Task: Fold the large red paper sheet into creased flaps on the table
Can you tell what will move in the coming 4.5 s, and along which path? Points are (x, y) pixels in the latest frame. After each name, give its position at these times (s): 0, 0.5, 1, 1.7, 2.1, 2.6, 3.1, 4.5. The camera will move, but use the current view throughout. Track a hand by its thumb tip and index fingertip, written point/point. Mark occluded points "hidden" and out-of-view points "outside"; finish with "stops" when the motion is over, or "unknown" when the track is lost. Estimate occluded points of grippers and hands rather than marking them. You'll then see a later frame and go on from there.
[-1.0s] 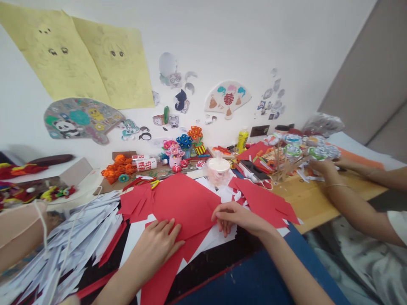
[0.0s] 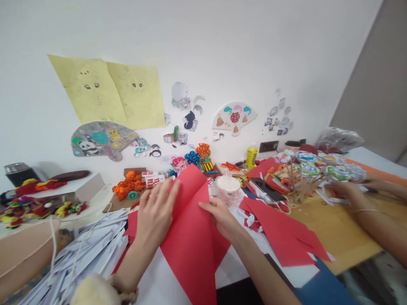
large red paper sheet: (189, 229) (195, 231) (201, 237) (199, 240) (187, 227) (194, 235) (196, 229) (191, 228)
left hand: (168, 200)/(179, 183) (174, 215)/(182, 196) (194, 218)/(188, 198) (190, 212)/(190, 207) (157, 202)/(153, 195) (188, 223)/(197, 213) (170, 214)/(184, 200) (178, 208)/(177, 221)
right hand: (199, 204)/(196, 204) (196, 206)/(191, 203) (199, 209)/(197, 202) (201, 209)/(197, 200) (212, 194)/(208, 186) (197, 208)/(190, 202) (205, 198)/(203, 196) (197, 206)/(194, 210)

